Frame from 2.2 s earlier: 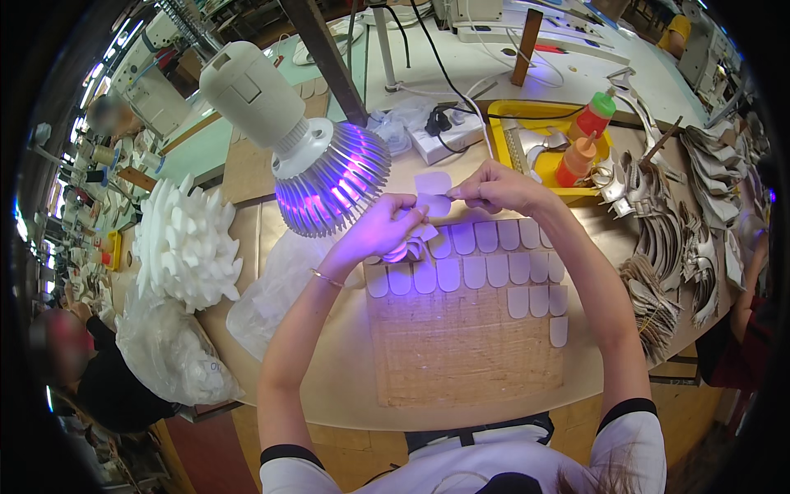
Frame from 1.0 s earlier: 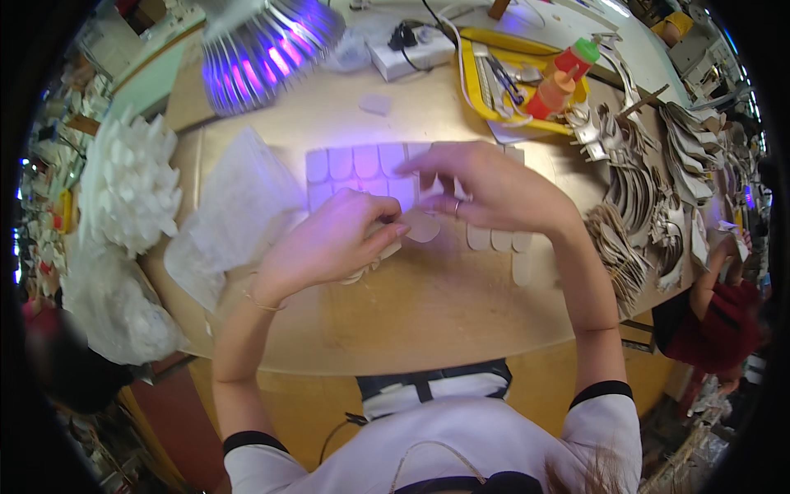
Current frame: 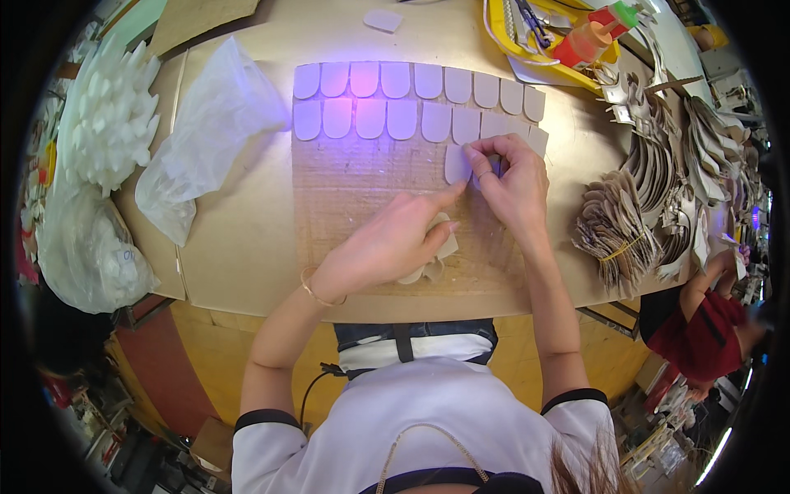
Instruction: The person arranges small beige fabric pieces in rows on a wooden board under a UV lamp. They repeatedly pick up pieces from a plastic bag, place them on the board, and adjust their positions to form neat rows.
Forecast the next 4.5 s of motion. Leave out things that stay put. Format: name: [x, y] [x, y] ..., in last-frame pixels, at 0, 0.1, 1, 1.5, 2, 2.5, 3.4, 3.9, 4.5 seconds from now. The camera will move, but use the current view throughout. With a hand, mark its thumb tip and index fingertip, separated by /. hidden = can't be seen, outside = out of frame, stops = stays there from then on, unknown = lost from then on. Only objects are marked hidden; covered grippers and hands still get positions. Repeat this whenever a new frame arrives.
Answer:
bunch of beige fabric pieces: [431, 253] [431, 253] [382, 241] [383, 243] [398, 248] [392, 241] [408, 282] [461, 308] [470, 282]
beige fabric piece: hidden hidden [421, 211] [436, 164] [430, 161] stops
beige fabric piece: hidden hidden [439, 260] [439, 260] [439, 260] [439, 260] [476, 244] [517, 260] [519, 254]
left hand: [446, 228]/[461, 184] [448, 225]/[460, 179] [406, 219]/[397, 164] [406, 230]/[414, 198] [419, 216]/[428, 179] [415, 211]/[424, 181] [429, 278]/[437, 251] [480, 305]/[485, 288] [495, 295]/[514, 256]
right hand: [471, 153]/[475, 153] [472, 153]/[475, 152] [435, 225]/[426, 213] [446, 149]/[454, 143] [438, 146]/[449, 140] [445, 143]/[466, 127] [491, 251]/[483, 230] [531, 263]/[541, 245] [526, 260]/[545, 245]

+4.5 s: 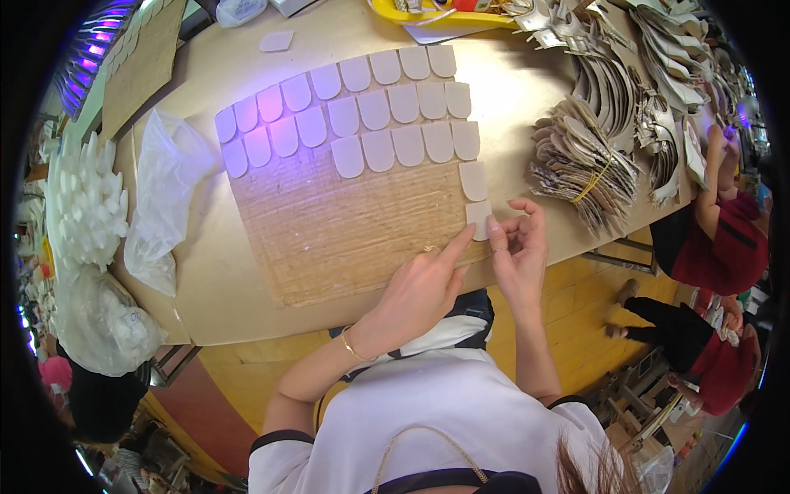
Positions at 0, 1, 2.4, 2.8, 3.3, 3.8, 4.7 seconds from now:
bunch of beige fabric pieces: [432, 262] [415, 269] [419, 259] [429, 253] [412, 254] [393, 256] [396, 273]
beige fabric piece: hidden hidden [448, 212] [450, 185] [444, 182] stops
left hand: [463, 269]/[472, 223] [422, 236]/[408, 185] [430, 228]/[432, 214] [439, 231]/[440, 198] [445, 227]/[448, 193] [402, 231]/[368, 173] [411, 259]/[412, 250]
right hand: [493, 224]/[509, 203] [481, 232]/[482, 212] [468, 203]/[473, 198] [466, 171]/[474, 171] [461, 174]/[467, 170] [437, 221]/[435, 210] [439, 234]/[454, 205]

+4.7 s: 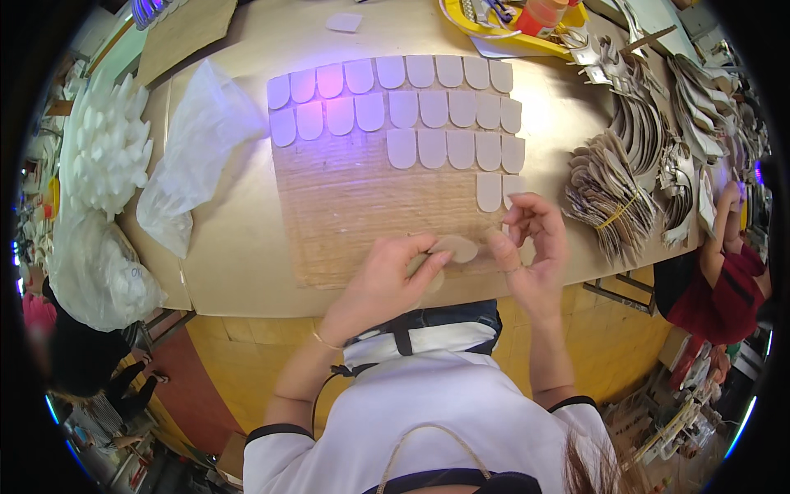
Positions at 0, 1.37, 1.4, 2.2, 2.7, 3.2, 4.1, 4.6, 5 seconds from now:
bunch of beige fabric pieces: [426, 269] hidden hidden [404, 269] [413, 276] [410, 255] [412, 233] [380, 256] [391, 258]
beige fabric piece: [454, 248] [460, 196] [460, 191] [452, 195] stops
beige fabric piece: hidden hidden hidden [423, 237] [428, 234] [435, 189] [428, 194] stops
beige fabric piece: hidden hidden hidden hidden hidden hidden [431, 216] [393, 232] [456, 176]
left hand: [443, 258]/[444, 249] [448, 247]/[457, 208] [448, 245]/[457, 207] [409, 220]/[410, 187] [435, 238]/[438, 250] [433, 233]/[427, 204] [427, 225]/[427, 205] [393, 233]/[379, 199] [395, 238]/[401, 216]
right hand: [480, 236]/[498, 211] [470, 174]/[478, 174] [469, 172]/[477, 171] [438, 241]/[449, 230] [452, 220]/[460, 204] [448, 175]/[458, 173] [446, 188]/[449, 178] [420, 237]/[418, 225] [471, 192]/[465, 182]

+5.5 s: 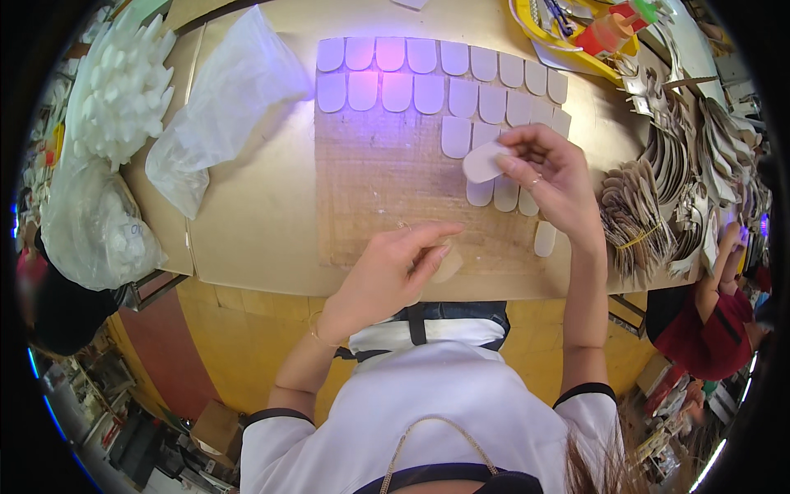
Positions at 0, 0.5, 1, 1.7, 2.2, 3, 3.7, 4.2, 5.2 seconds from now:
bunch of beige fabric pieces: [442, 263] [438, 261] [436, 255] [388, 235] [396, 236] [373, 203] [366, 217] [347, 187] [395, 186]
beige fabric piece: [486, 162] [451, 180] [450, 181] stops
beige fabric piece: hidden hidden hidden [427, 206] [429, 179] [422, 137] [423, 146] stops
beige fabric piece: hidden hidden hidden hidden hidden hidden [354, 194] [370, 169] [393, 133]
left hand: [443, 251]/[456, 223] [438, 247]/[455, 198] [431, 242]/[450, 190] [409, 203]/[390, 159] [424, 194]/[421, 183] [353, 132]/[390, 129] [315, 167]/[341, 149] [353, 170]/[375, 151] [410, 180]/[397, 144]
right hand: [500, 159]/[500, 140] [458, 166]/[454, 159] [457, 167]/[456, 162] [443, 198]/[436, 179] [447, 165]/[448, 150] [416, 144]/[431, 126] [372, 198]/[372, 178] [379, 198]/[380, 145] [409, 125]/[419, 115]

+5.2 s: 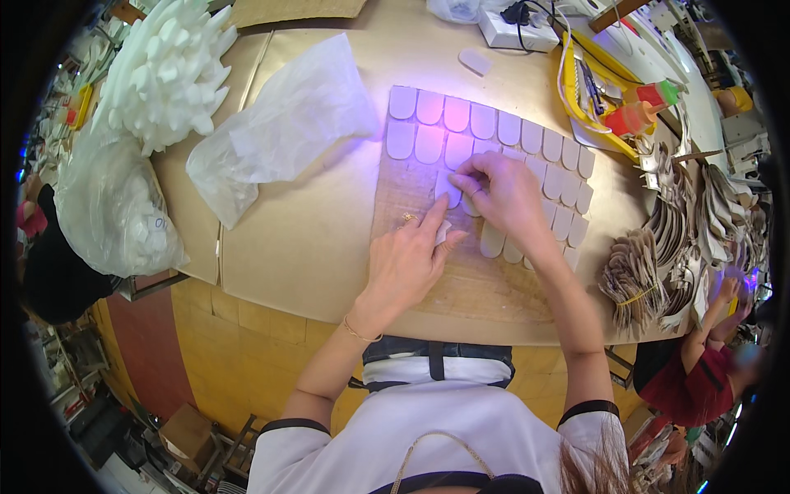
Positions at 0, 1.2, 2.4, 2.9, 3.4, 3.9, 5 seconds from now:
bunch of beige fabric pieces: [439, 235] [371, 220] [393, 267] [398, 247] [416, 254] [400, 237] [389, 257]
beige fabric piece: hidden [396, 219] [422, 235] [405, 205] [423, 187] [418, 183] [418, 176]
left hand: [455, 232]/[446, 196] [331, 199]/[369, 215] [397, 232]/[429, 242] [396, 222]/[399, 217] [426, 237]/[418, 202] [396, 213]/[387, 183] [395, 238]/[404, 248]
right hand: [458, 181]/[466, 172] [435, 206]/[425, 181] [438, 246]/[429, 222] [429, 215]/[428, 205] [431, 174]/[445, 167] [419, 182]/[435, 168] [413, 229]/[405, 220]

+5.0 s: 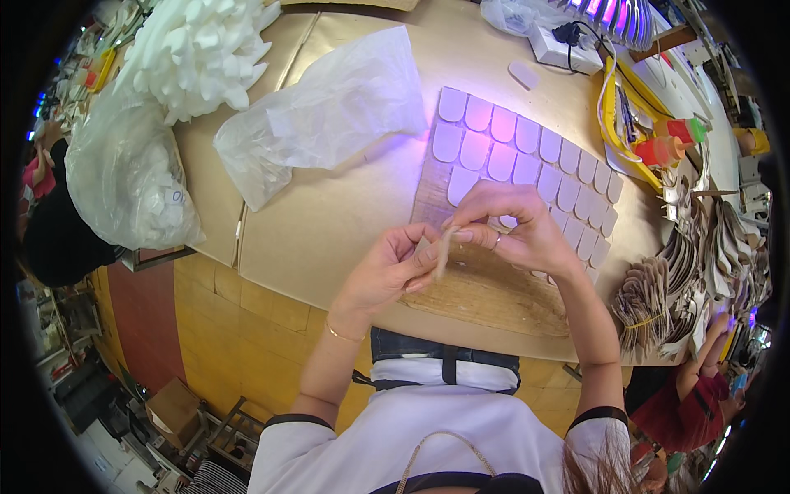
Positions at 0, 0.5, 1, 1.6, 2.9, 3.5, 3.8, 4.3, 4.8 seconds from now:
beige fabric piece: [523, 75] [523, 75] [523, 75] [523, 77] [500, 247] stops
beige fabric piece: [443, 251] [446, 180] [434, 183] hidden [435, 175] [435, 175] [435, 175] hidden hidden
beige fabric piece: hidden [400, 231] [405, 224] [410, 217] [474, 223] [475, 231] stops
small thread snips: [627, 120] [627, 120] [627, 120] [627, 120] [627, 120] [627, 120] [615, 104] [605, 148] [508, 218]
left hand: [435, 241]/[441, 252] [426, 213]/[416, 204] [440, 220]/[433, 188] [421, 226]/[417, 190] [479, 236]/[474, 215] [477, 243]/[479, 218] [492, 223]/[488, 213] [480, 208]/[478, 200] [476, 206]/[474, 199]
right hand: [456, 234]/[449, 224] [459, 169]/[460, 165] [439, 170]/[449, 162] [516, 83]/[529, 77] [502, 234]/[508, 225] [590, 175]/[603, 162] [615, 114]/[618, 113] [597, 143]/[598, 124] [513, 231]/[522, 218]

